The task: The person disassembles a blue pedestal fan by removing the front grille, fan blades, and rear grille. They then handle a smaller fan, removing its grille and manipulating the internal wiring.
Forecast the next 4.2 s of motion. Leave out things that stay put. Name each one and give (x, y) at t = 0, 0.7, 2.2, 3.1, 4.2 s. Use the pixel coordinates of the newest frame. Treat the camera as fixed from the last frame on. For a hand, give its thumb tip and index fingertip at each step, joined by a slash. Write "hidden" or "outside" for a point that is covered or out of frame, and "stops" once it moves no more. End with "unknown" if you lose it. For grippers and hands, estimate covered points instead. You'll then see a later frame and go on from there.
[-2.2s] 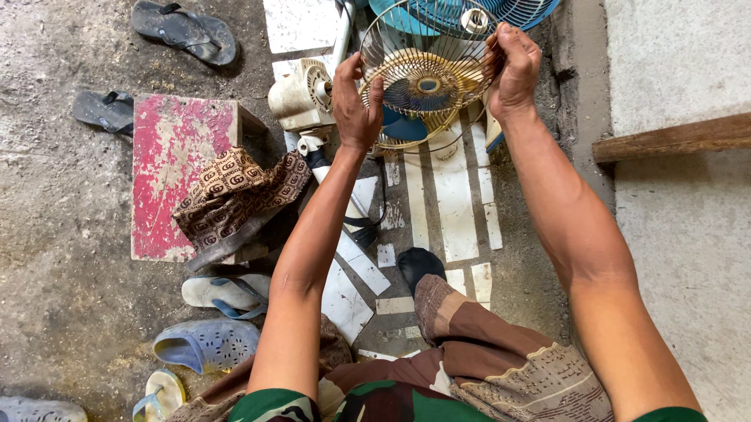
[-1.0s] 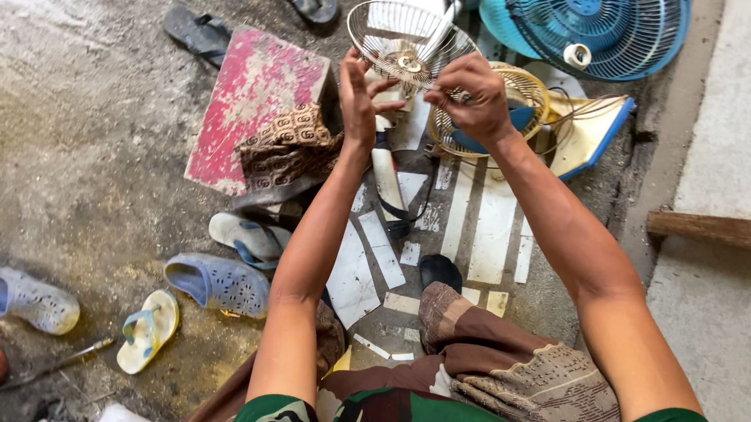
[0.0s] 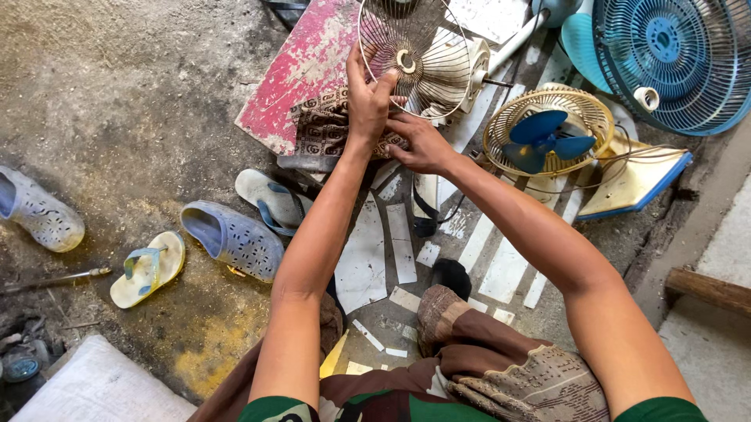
small round wire fan grille: (414, 56) (444, 56) (556, 125) (547, 131) (550, 130)
brown patterned cloth: (329, 131) (348, 145) (565, 149) (523, 168) (565, 172)
left hand: (391, 74)/(355, 45) (424, 63)/(391, 31) (505, 120)/(512, 92) (497, 129)/(515, 102) (528, 142)/(513, 162)
right hand: (387, 150)/(380, 122) (409, 148)/(417, 137) (563, 142)/(566, 123) (563, 156)/(563, 152) (588, 135)/(588, 155)

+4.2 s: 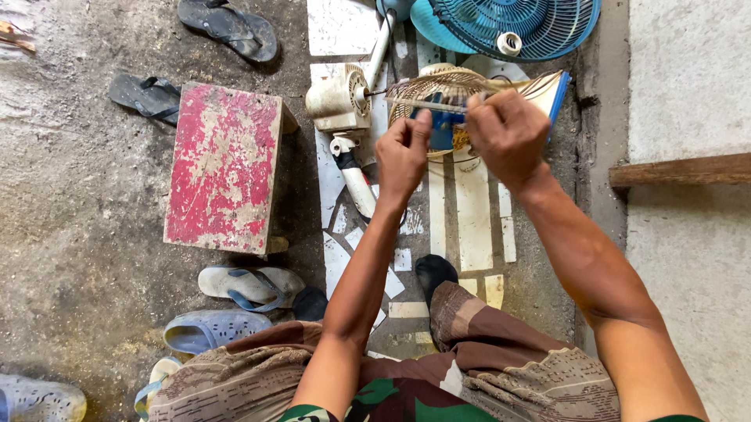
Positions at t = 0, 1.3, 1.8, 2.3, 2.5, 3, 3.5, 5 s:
small round wire fan grille: (437, 103) (412, 64) (419, 69) (426, 70) (432, 72) (422, 72) (425, 71) (413, 68)
brown patterned cloth: (472, 131) (464, 156) (464, 162) (466, 162) (466, 162) (464, 162) (460, 162) (459, 168)
left hand: (425, 122)/(423, 143) (420, 121)/(419, 95) (425, 127)/(420, 103) (421, 134)/(423, 117) (424, 138)/(425, 120) (420, 133)/(423, 116) (428, 134)/(428, 113) (420, 133)/(421, 116)
right hand: (469, 96)/(479, 113) (456, 120)/(459, 107) (458, 112)/(462, 111) (460, 108)/(462, 102) (466, 102)/(470, 98) (457, 119)/(458, 117) (460, 104)/(468, 97) (448, 134)/(445, 127)

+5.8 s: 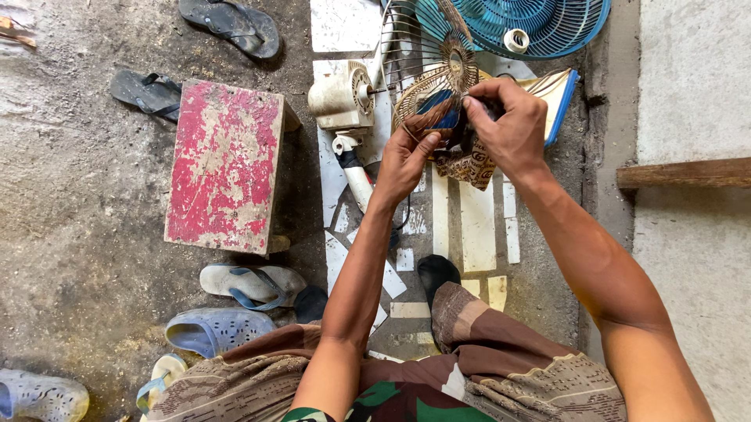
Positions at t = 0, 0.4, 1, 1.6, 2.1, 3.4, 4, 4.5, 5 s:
small round wire fan grille: (429, 66) (421, 63) (413, 60) (422, 68) (427, 66) (422, 63) (415, 67) (424, 69) (443, 49)
left hand: (434, 136)/(437, 118) (431, 131)/(434, 115) (425, 123)/(428, 107) (432, 130)/(436, 115) (435, 134)/(437, 119) (430, 134)/(432, 120) (425, 129)/(427, 114) (433, 134)/(434, 118) (453, 113)/(455, 95)
right hand: (469, 98)/(473, 94) (456, 131)/(458, 123) (446, 135)/(446, 128) (477, 94)/(477, 83) (465, 100)/(467, 96) (452, 125)/(453, 123) (443, 139)/(446, 131) (457, 117)/(461, 110) (479, 90)/(483, 84)

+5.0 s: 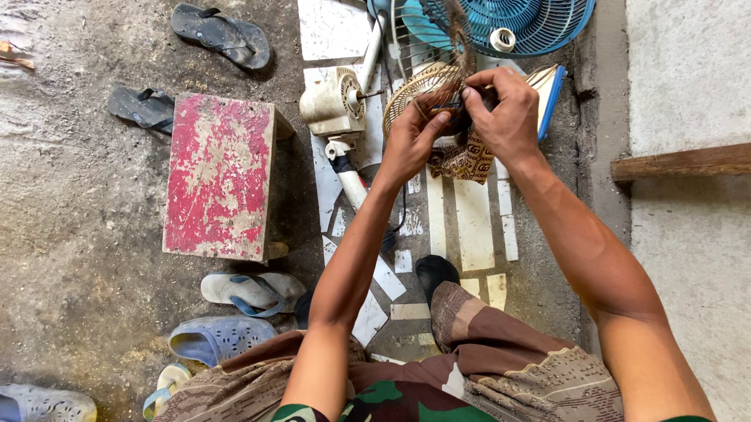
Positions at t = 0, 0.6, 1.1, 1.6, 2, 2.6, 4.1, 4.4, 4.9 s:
small round wire fan grille: (432, 53) (445, 49) (434, 66) (429, 63) (430, 60) (432, 57) (422, 60) (420, 61) (414, 69)
left hand: (445, 115)/(446, 97) (454, 114)/(457, 100) (442, 126)/(445, 116) (436, 128)/(439, 115) (438, 131)/(441, 115) (443, 133)/(445, 112) (436, 128)/(439, 113) (435, 126)/(436, 110) (434, 132)/(434, 98)
right hand: (469, 91)/(473, 85) (480, 81)/(484, 79) (470, 91)/(473, 89) (472, 90)/(474, 90) (463, 91)/(466, 89) (467, 92)/(468, 101) (455, 98)/(456, 96) (448, 122)/(450, 118) (441, 136)/(441, 130)

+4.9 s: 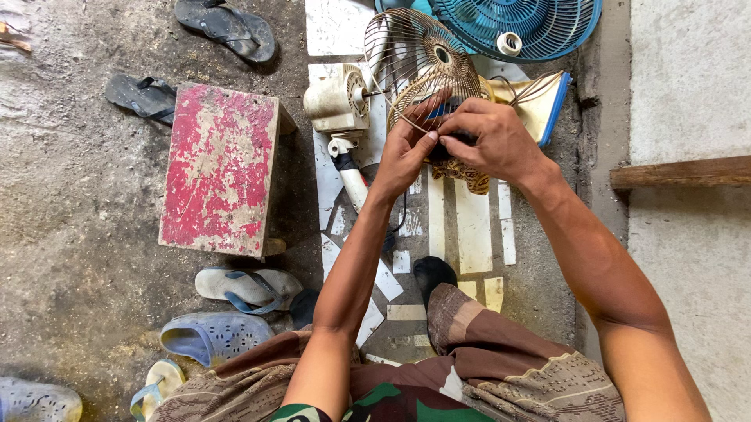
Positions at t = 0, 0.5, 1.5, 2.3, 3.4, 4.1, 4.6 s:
brown patterned cloth: (460, 166) (458, 166) (458, 167) (454, 159) (465, 137) (455, 168) (456, 166)
left hand: (438, 133)/(438, 99) (430, 122)/(441, 93) (440, 130)/(442, 97) (443, 138)/(450, 110) (435, 141)/(443, 114) (438, 136)/(443, 104) (436, 132)/(436, 98)
right hand: (444, 138)/(445, 132) (444, 141)/(444, 134) (448, 122)/(452, 118) (460, 113)/(460, 109) (493, 81)/(492, 76) (447, 130)/(455, 124) (456, 125)/(458, 120)

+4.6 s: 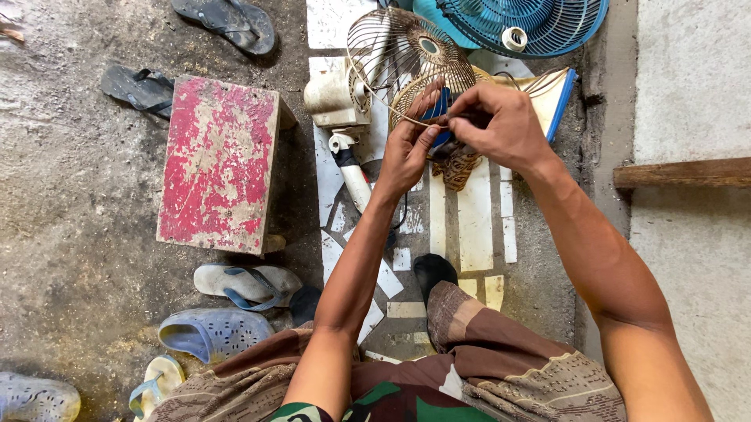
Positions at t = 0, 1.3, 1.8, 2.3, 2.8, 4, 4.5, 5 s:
small round wire fan grille: (410, 66) (420, 58) (434, 55) (436, 56) (445, 56) (421, 55) (404, 55) (426, 57)
brown patterned cloth: (458, 162) (455, 159) (455, 152) (454, 152) (456, 146) (450, 163) (447, 165) (451, 154)
left hand: (438, 127)/(438, 92) (442, 138)/(443, 100) (435, 138)/(442, 108) (436, 138)/(443, 106) (431, 137)/(441, 111) (436, 137)/(439, 99) (432, 135)/(434, 97) (428, 141)/(438, 99)
right hand: (458, 120)/(461, 114) (462, 117)/(460, 110) (463, 101)/(465, 97) (465, 98)/(468, 93) (476, 83)/(480, 83) (448, 120)/(453, 117) (445, 124)/(440, 118) (453, 109)/(455, 103)

